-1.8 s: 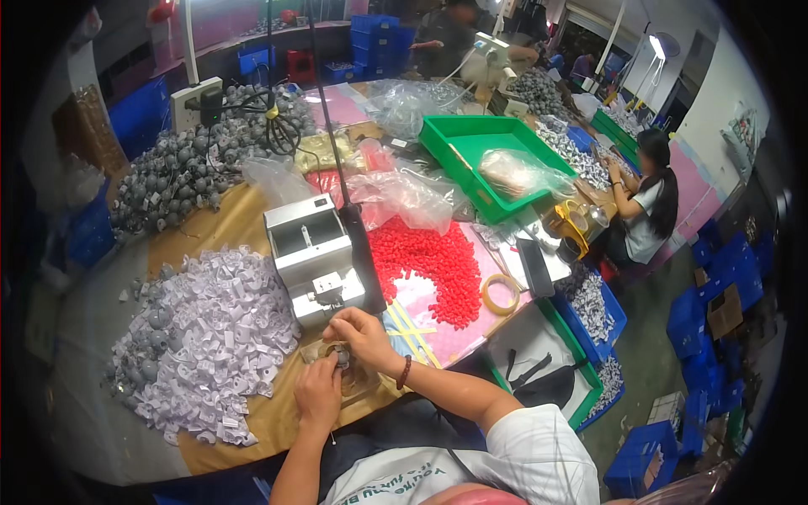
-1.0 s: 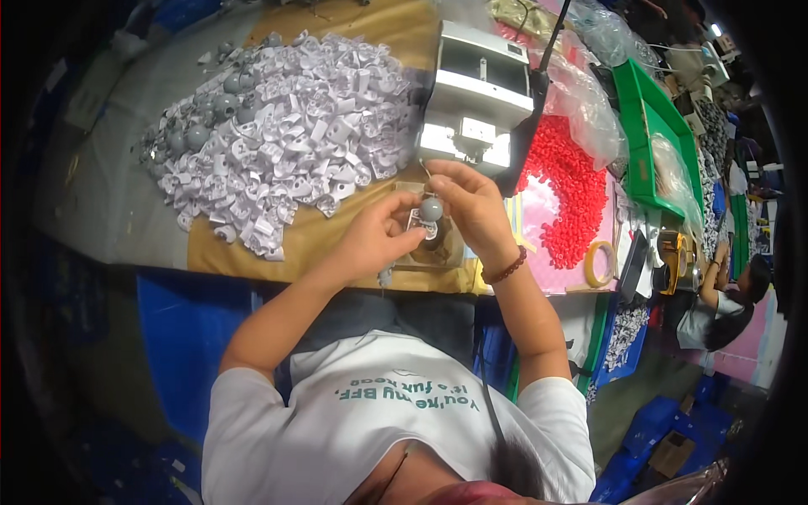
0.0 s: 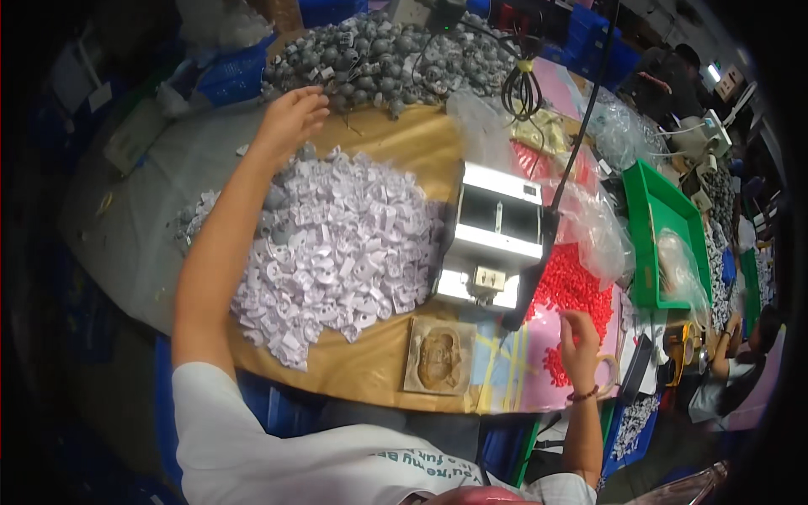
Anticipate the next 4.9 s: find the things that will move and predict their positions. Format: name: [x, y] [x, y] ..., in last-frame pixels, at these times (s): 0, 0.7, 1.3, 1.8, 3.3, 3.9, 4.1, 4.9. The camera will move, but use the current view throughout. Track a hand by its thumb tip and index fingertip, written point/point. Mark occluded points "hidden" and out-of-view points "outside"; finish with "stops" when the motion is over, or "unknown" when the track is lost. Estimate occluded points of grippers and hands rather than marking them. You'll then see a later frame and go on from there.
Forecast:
gray ball with wire: hidden hidden hidden hidden hidden hidden [268, 214] [270, 132]
left hand: [315, 96]/[319, 92] [347, 193]/[352, 180] [364, 117]/[369, 105] [341, 7]/[326, 3] [438, 367]/[442, 349] [289, 227]/[293, 205] [256, 221]/[272, 200] [278, 145]/[280, 114]
right hand: [564, 328]/[566, 317] [569, 322]/[568, 314] [590, 325]/[589, 320] [593, 318]/[590, 314] [510, 350]/[508, 337] [448, 361]/[444, 354] [447, 357]/[445, 349] [478, 342]/[475, 335]

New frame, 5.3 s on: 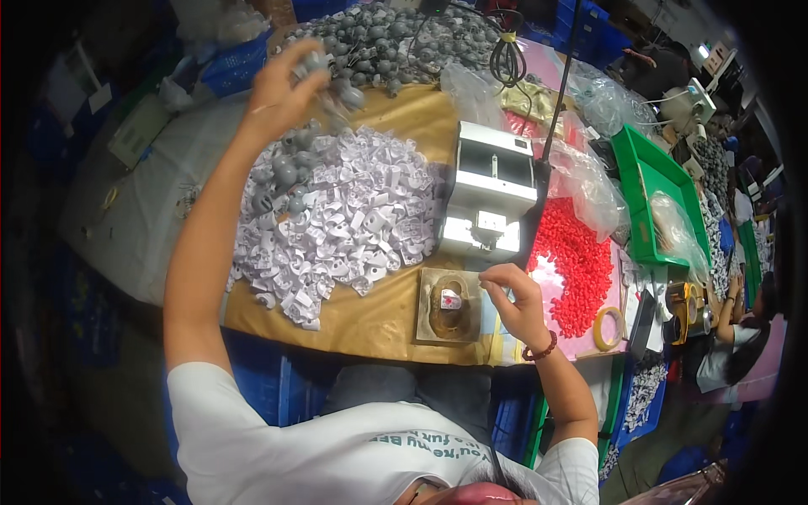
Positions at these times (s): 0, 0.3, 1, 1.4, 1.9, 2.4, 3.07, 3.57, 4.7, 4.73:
gray ball with wire: [312, 63] [332, 67] [384, 186] [418, 310] [423, 335] [435, 342] [489, 299] hidden [459, 286] [460, 286]
left hand: [325, 76]/[317, 48] [349, 85]/[353, 56] [372, 229]/[393, 153] [387, 339]/[408, 314] [407, 396]/[427, 361] [418, 412]/[440, 363] [439, 325]/[453, 299] [439, 323]/[452, 301] [450, 310]/[455, 283] [450, 310]/[455, 284]
right hand: [489, 286]/[484, 278] [491, 289]/[487, 284] [477, 278]/[488, 236] [469, 323]/[454, 308] [467, 311]/[456, 301] [466, 319]/[453, 303] [500, 312]/[490, 292] [498, 298]/[498, 287] [453, 294]/[472, 265] [453, 295]/[471, 265]

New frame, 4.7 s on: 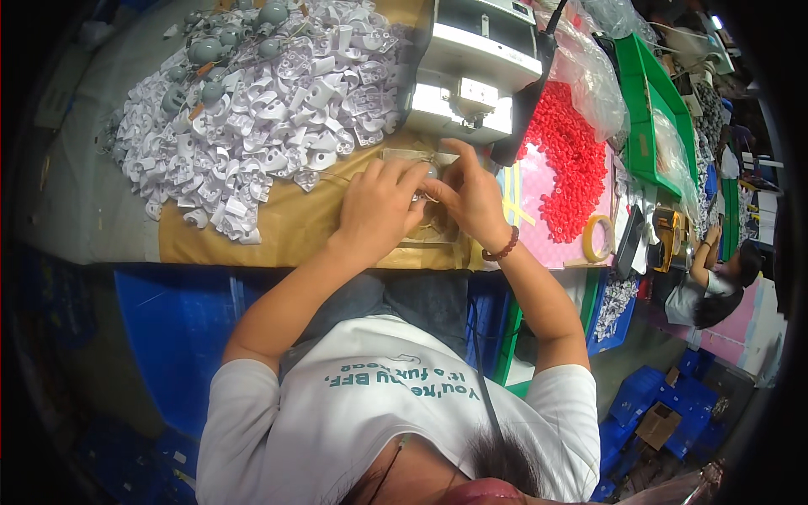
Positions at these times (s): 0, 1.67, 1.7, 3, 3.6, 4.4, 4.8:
gray ball with wire: [431, 173] hidden hidden [428, 184] [433, 183] outside hidden
white plastic bracket: [419, 196] [424, 189] [424, 189] [422, 199] [427, 198] outside hidden
left hand: [418, 204]/[423, 171] [420, 198]/[417, 176] [420, 198]/[417, 176] [415, 205]/[420, 179] [416, 204]/[425, 178] outside unknown
right hand: [421, 184]/[444, 146] [450, 123]/[477, 104] [450, 124]/[475, 107] [531, 125]/[542, 112] [455, 137]/[444, 140] [586, 171]/[579, 165] [575, 177]/[573, 171]

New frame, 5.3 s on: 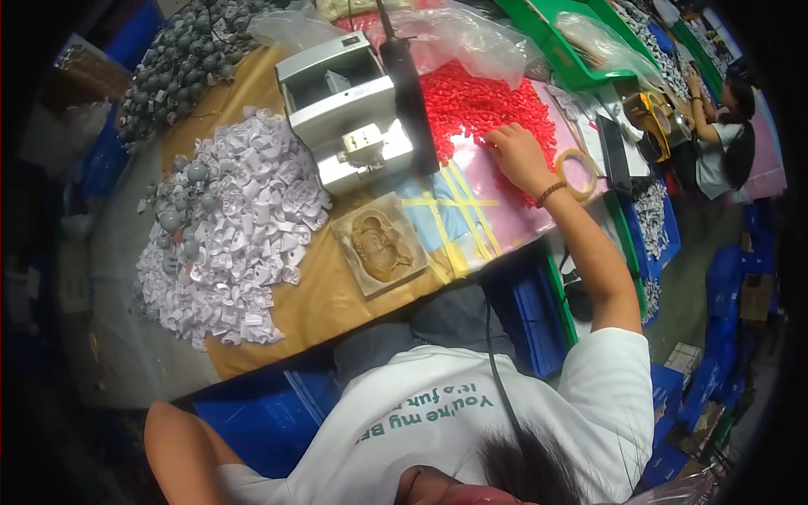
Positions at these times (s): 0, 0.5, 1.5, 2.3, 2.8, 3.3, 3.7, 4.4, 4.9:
white plastic bracket: hidden hidden [317, 213] [372, 237] [373, 241] [366, 243] stops
small red plastic piece: hidden hidden hidden hidden [373, 245] [356, 252] stops
gray ball with wire: hidden hidden hidden hidden hidden [199, 185] [186, 216] [274, 271] [349, 292]
left hand: [403, 422]/[429, 407] [415, 430]/[434, 429] [329, 215]/[318, 196] [360, 249]/[334, 219] [205, 178]/[192, 156] [216, 193]/[193, 165] [206, 215]/[170, 189] [298, 291]/[246, 264] [365, 291]/[347, 277]
right hand: [492, 147]/[489, 141] [438, 213]/[438, 206] [441, 212]/[439, 206] [385, 246]/[381, 240] [388, 246]/[377, 232] [286, 214]/[264, 178] [289, 221]/[264, 180] [311, 251]/[283, 218] [402, 249]/[391, 244]

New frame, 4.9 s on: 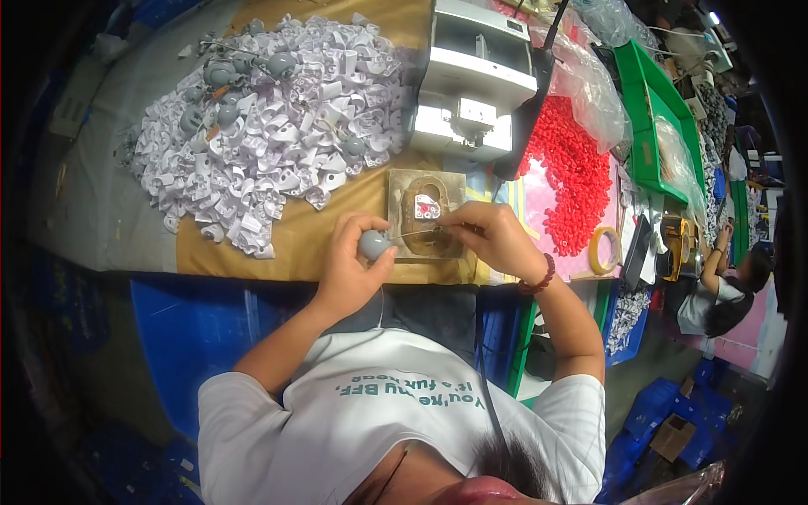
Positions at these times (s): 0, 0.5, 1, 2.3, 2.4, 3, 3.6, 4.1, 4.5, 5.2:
black electric screwdriver: [530, 107] [530, 107] [530, 107] [530, 107] [530, 107] [576, 121] [524, 53] [529, 129] [531, 136] [521, 157]
gray ball with wire: [374, 245] [397, 253] [479, 183] [431, 193] stops
left hand: [390, 252]/[382, 229] [405, 257]/[404, 241] [405, 235]/[426, 208] [417, 222]/[421, 202] [423, 217]/[427, 192] stops
right hand: [448, 232]/[440, 222] [443, 227]/[431, 213] [490, 221]/[480, 197] [433, 206]/[435, 169] [434, 205]/[439, 166] [564, 120]/[585, 101] [482, 54]/[484, 66] [449, 145]/[467, 108] [444, 165]/[466, 116] [435, 180]/[450, 151]

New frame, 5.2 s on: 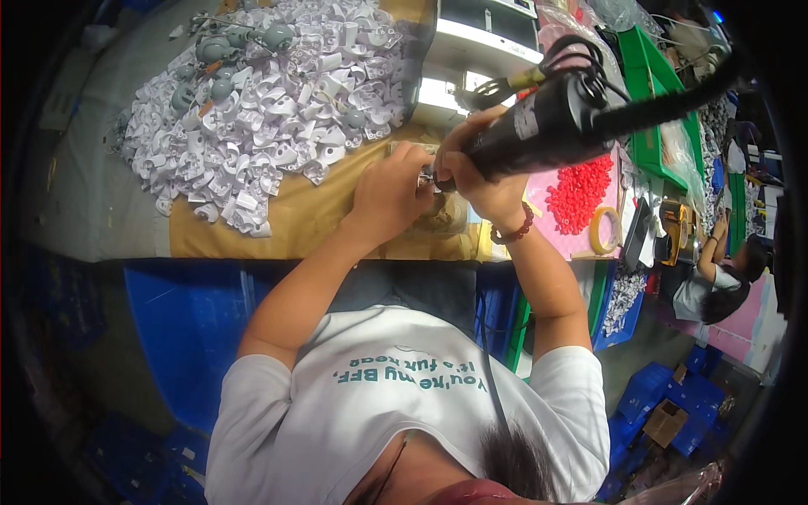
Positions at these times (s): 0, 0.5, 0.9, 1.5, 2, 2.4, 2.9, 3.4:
black electric screwdriver: [530, 133] [545, 88] [537, 83] stops
white plastic bracket: [425, 181] [428, 191] [427, 186] [349, 69] hidden hidden hidden hidden
gray ball with wire: [434, 174] [435, 176] [433, 171] [317, 144] hidden hidden hidden hidden
left hand: [427, 191]/[428, 165] [426, 204]/[425, 173] [426, 198]/[426, 170] [341, 55]/[347, 61] outside [264, 66]/[268, 44] [332, 98]/[334, 80] [412, 204]/[421, 198]
right hand: [441, 154]/[457, 124] [519, 129]/[542, 112] [447, 134]/[437, 136] [556, 146]/[543, 140] [559, 169]/[559, 159] [557, 165]/[555, 159] [554, 164]/[553, 159] [511, 182]/[507, 170]

